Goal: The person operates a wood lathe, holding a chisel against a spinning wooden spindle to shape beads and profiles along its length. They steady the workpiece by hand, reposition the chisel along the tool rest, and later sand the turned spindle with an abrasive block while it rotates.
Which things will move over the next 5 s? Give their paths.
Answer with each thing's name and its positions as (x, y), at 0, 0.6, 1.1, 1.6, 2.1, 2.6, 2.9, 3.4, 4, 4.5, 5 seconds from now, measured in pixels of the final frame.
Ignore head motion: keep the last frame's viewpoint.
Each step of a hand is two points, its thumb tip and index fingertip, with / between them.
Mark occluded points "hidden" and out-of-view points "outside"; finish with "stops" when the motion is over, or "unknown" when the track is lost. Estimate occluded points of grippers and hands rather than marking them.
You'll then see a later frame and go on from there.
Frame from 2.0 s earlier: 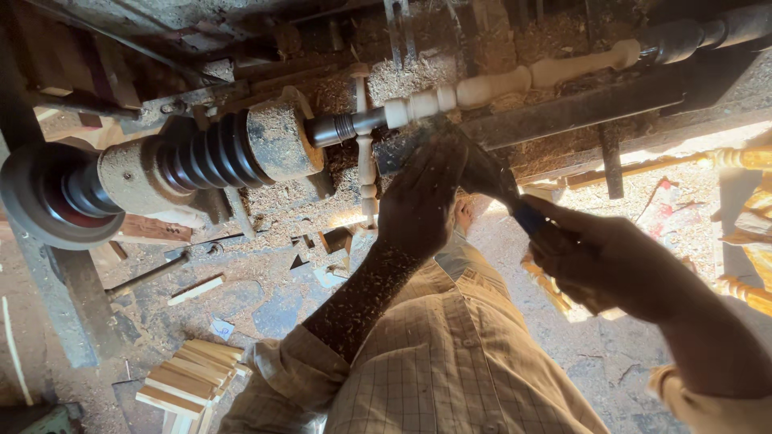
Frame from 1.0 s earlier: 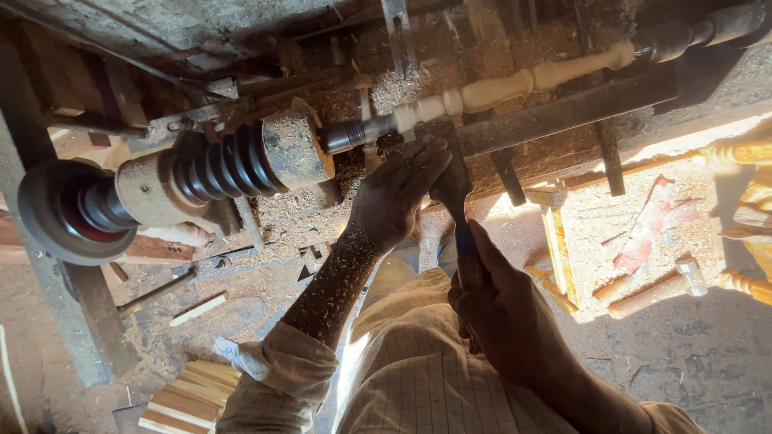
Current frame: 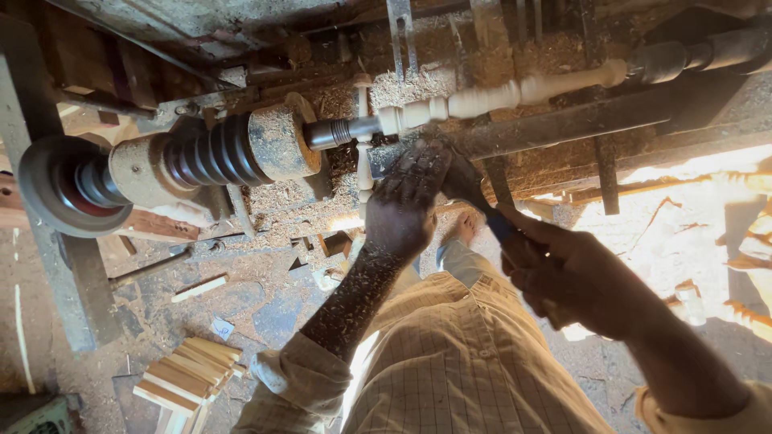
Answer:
wide chisel with blue-banded handle: (492, 215) (479, 234) (497, 224) (552, 173) (487, 226) (480, 233) (463, 234) (432, 230) (510, 244) (499, 227) (454, 226)
left hand: (428, 189)/(446, 154) (430, 194)/(447, 162) (449, 191)/(454, 151) (476, 191)/(478, 150) (446, 192)/(456, 158) (446, 177)/(469, 155) (444, 180)/(469, 155) (449, 177)/(464, 155) (489, 196)/(506, 172) (473, 178)/(498, 155) (451, 176)/(477, 154)
right hand: (519, 273)/(500, 213) (485, 291)/(488, 230) (516, 288)/(500, 220) (601, 215)/(565, 191) (496, 287)/(495, 219) (464, 285)/(490, 225) (440, 288)/(473, 227) (390, 278)/(445, 216) (496, 288)/(514, 225) (483, 275)/(503, 205) (421, 270)/(466, 203)

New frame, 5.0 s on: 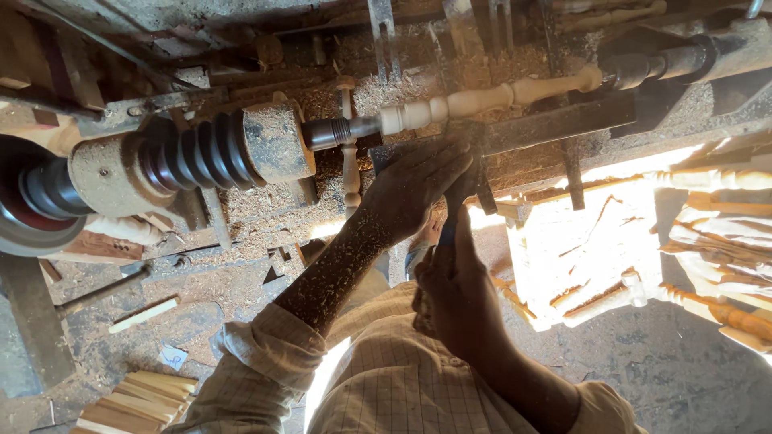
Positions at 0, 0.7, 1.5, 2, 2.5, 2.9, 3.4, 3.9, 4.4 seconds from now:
wide chisel with blue-banded handle: (450, 224) (482, 232) (457, 231) (429, 228) (478, 241) (488, 225) (433, 223) (503, 220) (512, 212)
left hand: (441, 177)/(466, 155) (450, 180)/(480, 165) (436, 185)/(462, 162) (419, 179)/(454, 161) (459, 185)/(480, 170) (452, 173)/(483, 154) (439, 172)/(460, 155) (459, 179)/(483, 153) (465, 177)/(483, 148)
right hand: (424, 269)/(461, 202) (469, 270)/(486, 209) (434, 272)/(466, 210) (393, 268)/(442, 205) (465, 293)/(483, 236) (480, 284)/(488, 208) (398, 274)/(447, 205) (499, 266)/(503, 200) (518, 253)/(510, 186)

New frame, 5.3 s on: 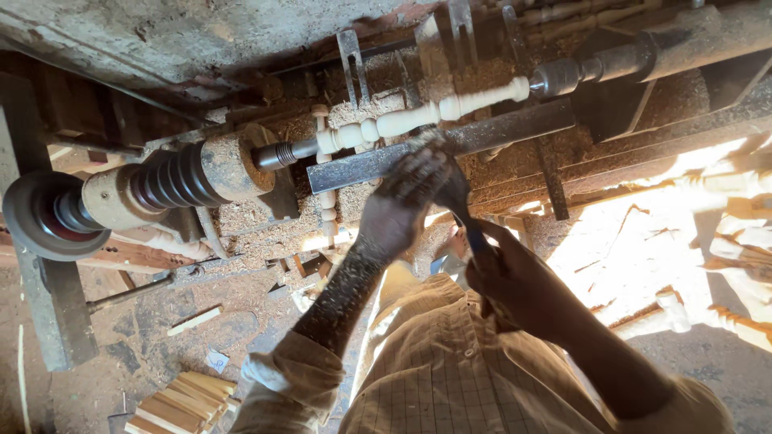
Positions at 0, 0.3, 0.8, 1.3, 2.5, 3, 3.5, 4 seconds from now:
wide chisel with blue-banded handle: (472, 229) (496, 218) (520, 198) (542, 161) hidden hidden hidden hidden
left hand: (433, 192)/(450, 166) (449, 192)/(461, 158) (459, 185)/(463, 150) (482, 176)/(477, 145) (275, 334)/(285, 333) (356, 278)/(345, 276) (333, 310)/(293, 309) (312, 342)/(289, 331)
right hand: (466, 275)/(467, 222) (512, 265)/(516, 218) (544, 232)/(541, 200) (578, 190)/(562, 164) (543, 180)/(547, 162) (630, 351)/(641, 335) (552, 423)/(562, 416) (550, 356)/(555, 354)

